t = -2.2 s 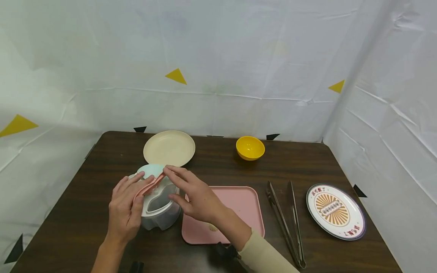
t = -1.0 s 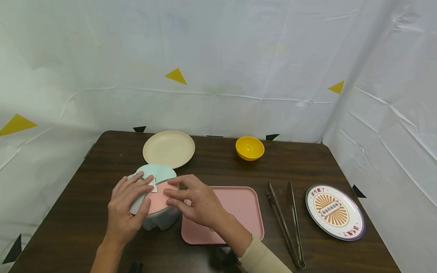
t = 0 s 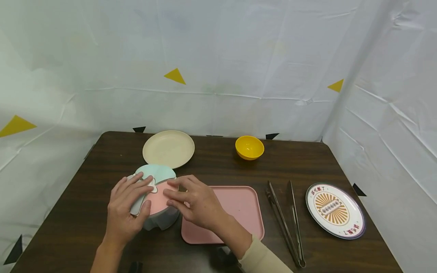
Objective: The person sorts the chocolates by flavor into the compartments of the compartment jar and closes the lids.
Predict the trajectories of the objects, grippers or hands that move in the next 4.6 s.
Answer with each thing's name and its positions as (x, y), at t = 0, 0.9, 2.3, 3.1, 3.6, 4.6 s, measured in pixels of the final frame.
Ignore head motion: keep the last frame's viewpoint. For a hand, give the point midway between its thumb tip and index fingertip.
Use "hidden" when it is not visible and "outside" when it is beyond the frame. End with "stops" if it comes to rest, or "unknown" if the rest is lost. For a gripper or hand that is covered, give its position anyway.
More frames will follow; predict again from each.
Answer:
left hand: (156, 192) (153, 197) (155, 203) (156, 202) (151, 195) (149, 187)
right hand: (170, 194) (169, 203) (174, 193) (177, 188) (177, 185) (178, 181)

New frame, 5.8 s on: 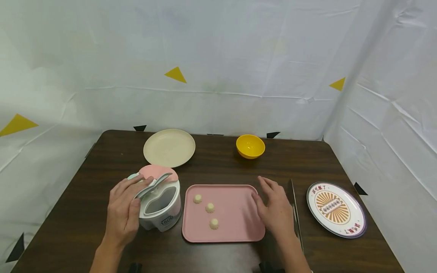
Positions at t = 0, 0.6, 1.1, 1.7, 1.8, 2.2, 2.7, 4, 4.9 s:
metal tongs: (296, 219) (288, 217) (288, 216) (291, 214) (289, 211) (263, 217) (247, 226) (237, 209) (199, 203)
white chocolate ball: (214, 224) (214, 224) (214, 224) (214, 224) (214, 224) (214, 224) (214, 224) (204, 203) (162, 200)
right hand: (255, 183) (286, 200) (286, 207) (288, 203) (283, 199) (256, 208) (239, 221) (233, 207) (197, 201)

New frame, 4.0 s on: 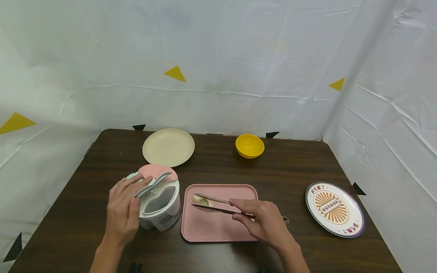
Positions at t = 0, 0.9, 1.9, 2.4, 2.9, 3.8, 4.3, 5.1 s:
metal tongs: (237, 209) (199, 202) (210, 198) (234, 204) (238, 209) (238, 202) (226, 196) (201, 201)
white chocolate ball: (203, 202) (161, 199) hidden hidden hidden hidden hidden hidden
white chocolate ball: (210, 207) (210, 207) (210, 207) (210, 207) (210, 207) (210, 198) (192, 189) (163, 198)
right hand: (232, 206) (197, 200) (208, 195) (230, 201) (232, 205) (234, 199) (224, 193) (198, 199)

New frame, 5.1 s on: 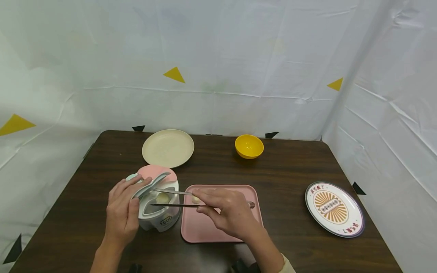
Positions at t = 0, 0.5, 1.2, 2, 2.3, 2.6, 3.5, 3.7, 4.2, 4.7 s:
metal tongs: (200, 201) (212, 196) (223, 201) (223, 202) (226, 199) (230, 193) (202, 204) (200, 204) (205, 205) (240, 199)
white chocolate ball: (195, 199) (195, 199) (195, 199) (197, 197) (200, 191) (201, 182) (164, 199) (162, 200) hidden hidden
right hand: (197, 199) (212, 193) (218, 197) (219, 198) (222, 195) (227, 189) (200, 200) (199, 200) (204, 199) (241, 190)

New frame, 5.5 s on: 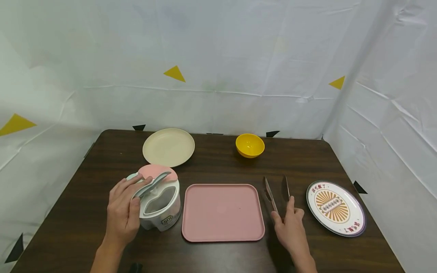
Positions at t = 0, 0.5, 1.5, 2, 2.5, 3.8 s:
right hand: (283, 201) (284, 202) (274, 187) (205, 184) (176, 183) (170, 196)

